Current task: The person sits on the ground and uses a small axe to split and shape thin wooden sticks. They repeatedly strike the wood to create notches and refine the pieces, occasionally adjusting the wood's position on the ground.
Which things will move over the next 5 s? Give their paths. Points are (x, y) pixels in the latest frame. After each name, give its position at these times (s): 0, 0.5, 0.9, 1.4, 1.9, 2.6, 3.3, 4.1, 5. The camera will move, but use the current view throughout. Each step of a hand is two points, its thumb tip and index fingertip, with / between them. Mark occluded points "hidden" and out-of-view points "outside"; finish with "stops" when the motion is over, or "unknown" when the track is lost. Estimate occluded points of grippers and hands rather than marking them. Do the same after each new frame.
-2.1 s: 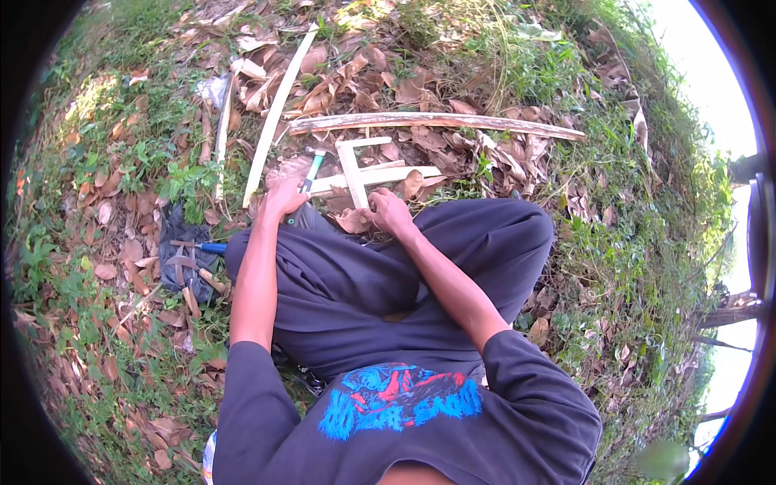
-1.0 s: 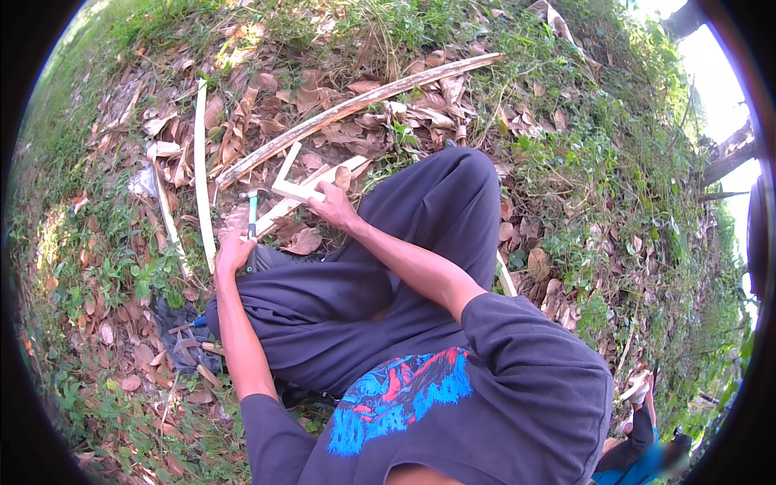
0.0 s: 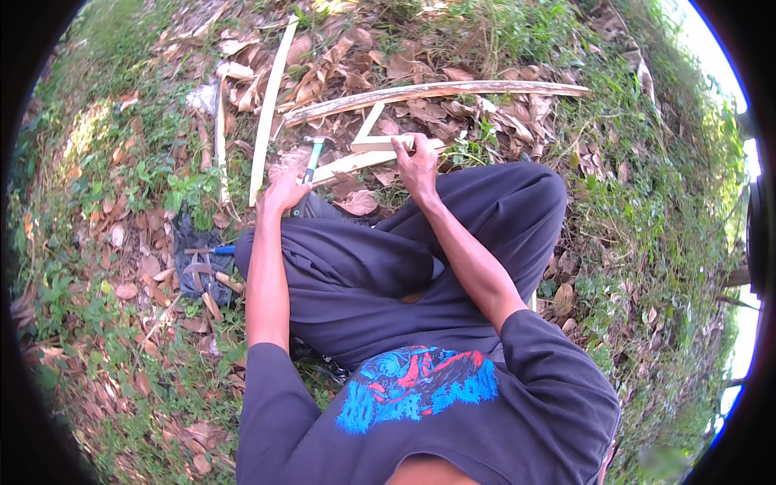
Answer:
L-shaped joined wooden piece: (377, 143) (396, 143) (367, 157) (358, 165) (350, 170) (348, 169) (344, 160) (314, 142) (320, 144)
left hand: (310, 187)/(301, 178) (339, 145)/(331, 144) (326, 139)/(329, 147) (320, 145)/(326, 155) (304, 145)/(316, 155) (315, 152)/(313, 159) (297, 152)/(299, 157) (274, 155)/(275, 158) (281, 151)/(287, 155)
right hand: (395, 140)/(405, 140) (454, 109)/(449, 105) (421, 141)/(417, 140) (402, 158)/(395, 158) (394, 164)/(385, 161) (384, 164)/(382, 163) (400, 145)/(397, 149) (403, 156)/(403, 134) (401, 153)/(407, 144)

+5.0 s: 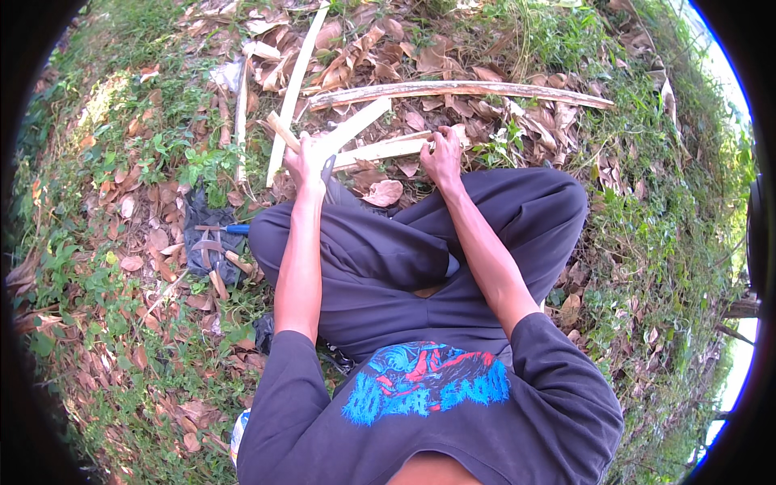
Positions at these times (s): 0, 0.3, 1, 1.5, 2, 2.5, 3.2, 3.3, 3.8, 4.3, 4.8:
L-shaped joined wooden piece: (346, 130) (374, 150) (374, 151) (377, 152) (405, 149) (425, 137) (435, 117) (446, 105) (488, 91) (501, 101) (508, 107)
long pale wooden slat: (292, 92) (292, 92) (292, 92) (292, 92) (292, 75) (311, 70) (315, 17) (320, 21) (337, 30) (367, 41) (359, 82)
left hand: (305, 133)/(310, 137) (336, 135)/(337, 143) (339, 139)/(338, 145) (343, 140)/(343, 149) (275, 121)/(260, 123) (308, 119)/(307, 124) (315, 90)/(310, 85) (316, 90)/(312, 85) (329, 85)/(348, 90) (357, 93)/(364, 108) (365, 121)/(362, 130)
right hand: (426, 147)/(432, 138) (419, 138)/(422, 139) (418, 140)/(421, 145) (418, 140)/(422, 142) (444, 124)/(445, 129) (456, 137)/(475, 129) (467, 102)/(474, 97) (475, 79)/(474, 78) (507, 34)/(503, 38) (525, 40)/(515, 43) (543, 55)/(531, 53)

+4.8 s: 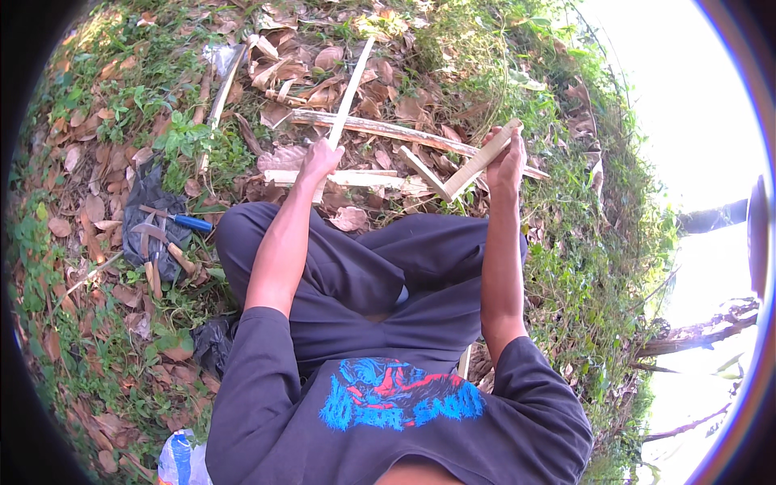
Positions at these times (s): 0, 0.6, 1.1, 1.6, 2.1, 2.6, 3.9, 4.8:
L-shaped joined wooden piece: (475, 165) (472, 172) (432, 165) (431, 164) (432, 165) (432, 165) (433, 168) (452, 182)
long pale wooden slat: (344, 109) (345, 92) (359, 87) (375, 86) (365, 84) (364, 84) (366, 83) (358, 73)
left hand: (342, 147)/(333, 155) (330, 115)/(340, 139) (356, 106)/(370, 116) (368, 114)/(381, 121) (360, 111)/(374, 117) (359, 110)/(373, 119) (360, 112)/(375, 121) (349, 111)/(365, 123)
right hand: (517, 131)/(507, 127) (506, 133)/(497, 130) (456, 117)/(447, 119) (454, 117)/(445, 118) (458, 120)/(447, 121) (460, 122)/(449, 124) (459, 124)/(449, 125) (486, 145)/(477, 141)

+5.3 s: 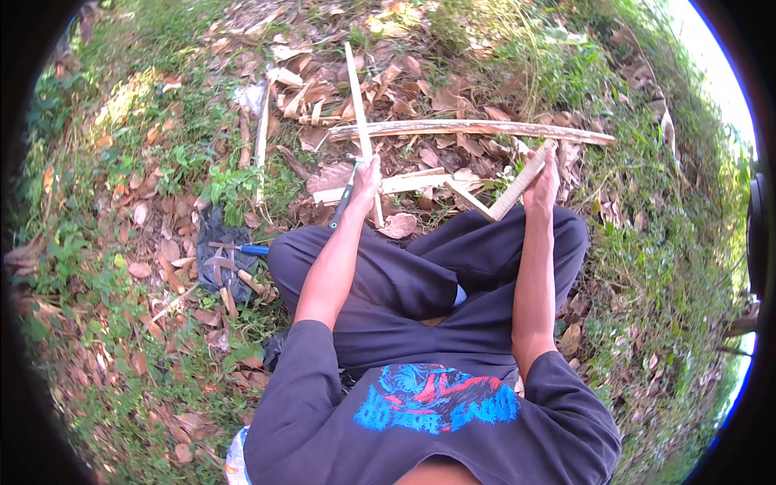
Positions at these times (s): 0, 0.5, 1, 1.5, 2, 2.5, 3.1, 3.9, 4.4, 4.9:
L-shaped joined wooden piece: (519, 186) (504, 184) (507, 187) (505, 190) (503, 188) (498, 185) (485, 187) (498, 187) (490, 177) (435, 165)
long pale wooden slat: (363, 130) (368, 136) (369, 136) (369, 137) (370, 137) (368, 136) (373, 141) (375, 136) stops
left hand: (376, 155)/(379, 171) (386, 173)/(381, 179) (386, 173)/(382, 180) (386, 174)/(381, 182) (387, 174)/(383, 180) (386, 173)/(382, 180) (385, 172)/(378, 177) (386, 167)/(381, 172) (374, 157)/(372, 164) (376, 155)/(378, 162)
right hand: (550, 152)/(541, 149) (534, 148)/(522, 146) (540, 152)/(518, 152) (547, 158)/(516, 150) (534, 152)/(514, 155) (528, 152)/(512, 154) (508, 147)/(493, 153) (522, 154)/(501, 158) (508, 140)/(493, 145) (412, 192)/(409, 180)

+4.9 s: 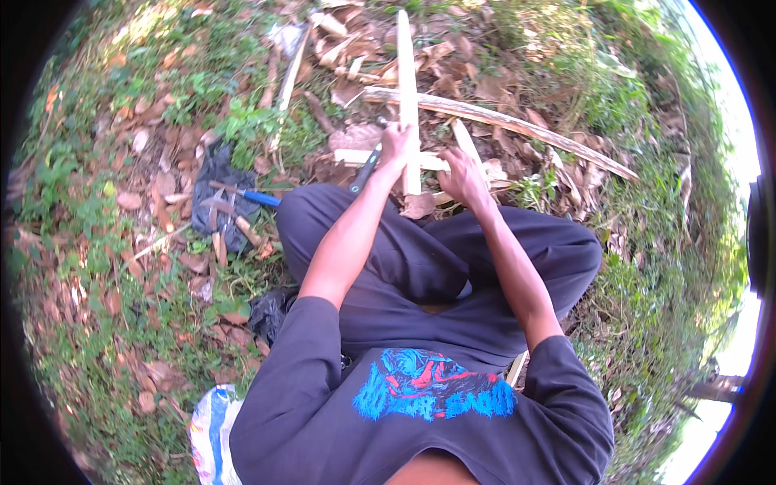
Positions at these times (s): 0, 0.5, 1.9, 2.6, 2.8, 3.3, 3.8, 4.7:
L-shaped joined wooden piece: (469, 149) (426, 131) stops
long pale wooden slat: (409, 103) (409, 100) (361, 74) (378, 81) (382, 79) (380, 82) (385, 81) (387, 87)
left hand: (413, 123)/(411, 131) (416, 116)/(409, 123) (359, 88)/(372, 96) (404, 84)/(397, 94) (408, 83)/(400, 95) (407, 92)/(397, 103) (442, 123)/(441, 108) (455, 106)/(433, 105)
right hand: (441, 171)/(441, 158) (439, 205)/(434, 184) (442, 117)/(454, 128) (454, 140)/(461, 119) stops

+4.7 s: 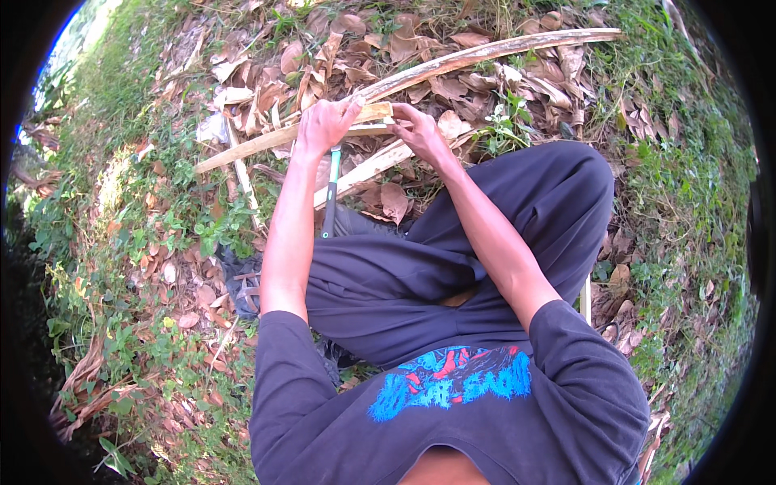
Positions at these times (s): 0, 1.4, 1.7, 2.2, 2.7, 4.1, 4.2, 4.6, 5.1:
long pale wooden slat: (295, 132) (289, 127) (288, 129) (286, 127) (290, 128) (284, 124) (285, 121) (288, 123) (297, 114)
left hand: (362, 103)/(350, 111) (364, 108)/(349, 113) (364, 108)/(351, 107) (359, 118)/(347, 105) (361, 118)/(347, 105) (275, 160)/(274, 156) (275, 154)/(275, 150) (326, 147)/(324, 146) (250, 195)/(250, 189)
right hand: (392, 126)/(390, 106) (382, 119)/(381, 106) (382, 120)/(384, 110) (384, 116)/(388, 108) (388, 113)/(393, 111) (387, 116)/(386, 94) (388, 115)/(387, 94) (386, 117)/(385, 97) (393, 111)/(390, 89)

